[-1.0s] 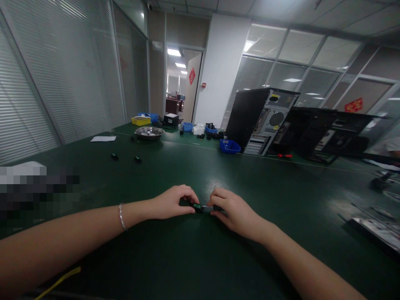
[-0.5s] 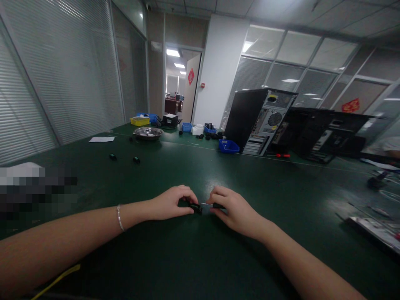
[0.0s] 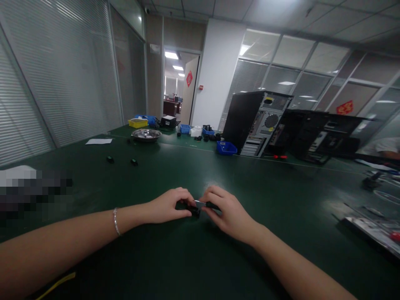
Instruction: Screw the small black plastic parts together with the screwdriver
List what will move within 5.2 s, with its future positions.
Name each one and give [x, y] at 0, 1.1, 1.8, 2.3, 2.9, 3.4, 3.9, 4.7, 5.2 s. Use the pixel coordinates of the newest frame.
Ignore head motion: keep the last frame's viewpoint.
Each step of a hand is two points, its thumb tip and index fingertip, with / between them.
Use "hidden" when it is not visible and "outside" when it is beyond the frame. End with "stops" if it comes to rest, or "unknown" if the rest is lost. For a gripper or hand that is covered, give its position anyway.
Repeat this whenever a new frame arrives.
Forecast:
green-handled screwdriver: [210, 205] [218, 205] [217, 206] [217, 206] [223, 206] [229, 206] [229, 206] [215, 203] [216, 209]
small black plastic part: [194, 211] [195, 214] [195, 214] [191, 213] [191, 215] [191, 212] [189, 213] [182, 192] [125, 157]
tiny green insert: hidden hidden [199, 202] [209, 191] [203, 197] [196, 209] [194, 211] hidden hidden
left hand: [192, 218]/[195, 211] [185, 201]/[184, 202] [200, 203]/[198, 201] [197, 220]/[197, 214] [200, 232]/[200, 209] [197, 228]/[197, 206] [196, 228]/[197, 206] [186, 200]/[186, 183] [133, 162]/[130, 155]
right hand: [206, 211]/[201, 207] [213, 203]/[207, 202] [202, 204]/[202, 203] [210, 194]/[210, 188] [205, 201]/[202, 193] [195, 216]/[193, 208] [195, 217]/[192, 210] [203, 206]/[200, 200] [206, 210]/[199, 210]

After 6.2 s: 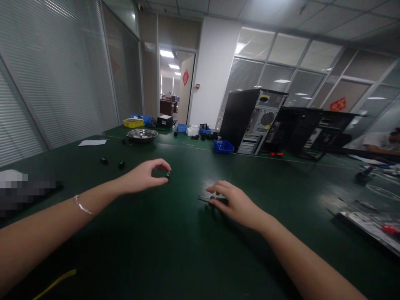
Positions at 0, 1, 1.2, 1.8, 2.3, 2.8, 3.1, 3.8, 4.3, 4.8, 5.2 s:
green-handled screwdriver: [216, 200] [211, 210] [209, 212] [211, 212] [210, 211] stops
small black plastic part: [168, 174] [187, 208] [188, 208] [189, 209] [187, 208] [186, 209] [187, 207] stops
left hand: [166, 180]/[169, 172] [186, 212]/[190, 209] [187, 214]/[188, 208] [188, 213]/[184, 213] [188, 213]/[193, 209] [190, 215]/[193, 209] [190, 212]/[193, 207] [190, 211]/[193, 206] [190, 211]/[192, 204] [188, 208]/[191, 203] [186, 202]/[191, 203]
right hand: [213, 201]/[207, 193] [207, 215]/[198, 213] [206, 215]/[197, 213] [203, 218]/[196, 212] [203, 216]/[195, 212] [203, 214]/[193, 211] stops

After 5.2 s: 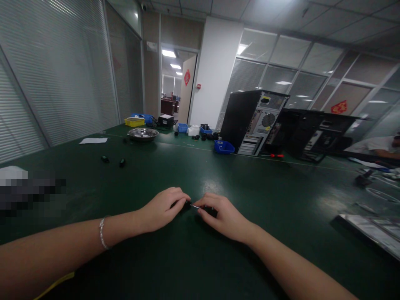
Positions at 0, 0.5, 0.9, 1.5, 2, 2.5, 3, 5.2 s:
green-handled screwdriver: [208, 210] [218, 195] [214, 202] [210, 212] [209, 210] [207, 207] [208, 205] [209, 203]
left hand: [186, 202]/[191, 203] [180, 204]/[193, 204] [184, 215]/[195, 211] [190, 217]/[192, 211] [189, 213]/[192, 211] [190, 216]/[194, 210] stops
right hand: [201, 213]/[194, 210] [212, 193]/[208, 185] [206, 203]/[204, 204] [205, 214]/[202, 217] [202, 212]/[200, 215] [200, 209]/[199, 213] [202, 206]/[199, 207] unknown

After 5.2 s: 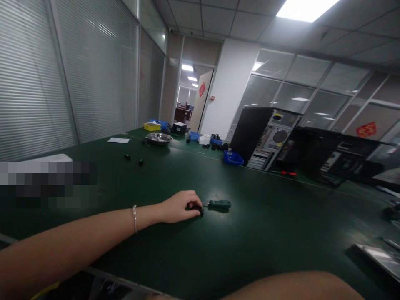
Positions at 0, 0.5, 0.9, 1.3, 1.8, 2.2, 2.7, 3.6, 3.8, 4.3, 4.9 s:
tiny green insert: hidden hidden hidden [201, 197] [201, 197] [199, 199] [209, 193] [201, 210] [201, 209] [200, 210] hidden
left hand: [201, 216]/[202, 211] [202, 216]/[204, 211] [201, 217]/[204, 213] [200, 218]/[203, 212] [200, 199]/[199, 200] [200, 199]/[199, 201] [201, 221]/[206, 213] [200, 226]/[205, 200] [200, 225]/[204, 200] [200, 226]/[204, 199] [196, 222]/[202, 217]

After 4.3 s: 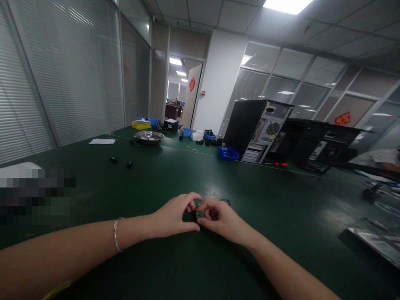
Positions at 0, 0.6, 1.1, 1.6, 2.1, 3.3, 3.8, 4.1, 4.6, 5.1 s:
green-handled screwdriver: [221, 201] [221, 201] [221, 201] [221, 201] [215, 204] [211, 205] [209, 205] [208, 206] [214, 195] [214, 204]
small black plastic part: [130, 164] [130, 164] [130, 164] [130, 164] [130, 164] [130, 164] [144, 169] [156, 172] [192, 201] [193, 206]
small black plastic part: [194, 215] [198, 222] [198, 221] [198, 220] [198, 219] [121, 162] [123, 164] stops
left hand: [200, 233]/[203, 202] [196, 229]/[202, 222] [199, 223]/[204, 223] [199, 222]/[203, 224] [199, 227]/[200, 222] [122, 165]/[125, 159] [136, 169]/[136, 164] [164, 178]/[165, 171] [194, 210]/[201, 196] [194, 210]/[197, 204]
right hand: [198, 223]/[197, 216] [199, 225]/[199, 217] [203, 227]/[200, 216] [202, 226]/[201, 216] [215, 198]/[211, 197] [210, 209]/[204, 204] [209, 209]/[203, 205] [207, 211]/[201, 206] [213, 195]/[208, 188] [212, 208]/[204, 200]

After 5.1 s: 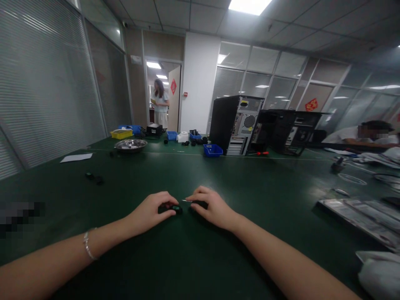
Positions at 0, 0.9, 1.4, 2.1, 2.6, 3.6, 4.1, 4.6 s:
green-handled screwdriver: [198, 203] [194, 210] [195, 209] [192, 206] [194, 206] [196, 213] [196, 207] [192, 210]
left hand: [175, 213]/[179, 206] [172, 214]/[174, 211] [173, 213]/[177, 207] [175, 218]/[179, 203] [168, 217]/[183, 203] [171, 218]/[181, 204] stops
right hand: [193, 208]/[185, 201] [192, 216]/[184, 210] [191, 213]/[183, 207] [190, 211]/[182, 204] [191, 212]/[183, 205] [195, 219]/[187, 218] [194, 212]/[186, 209] [190, 214]/[182, 209]

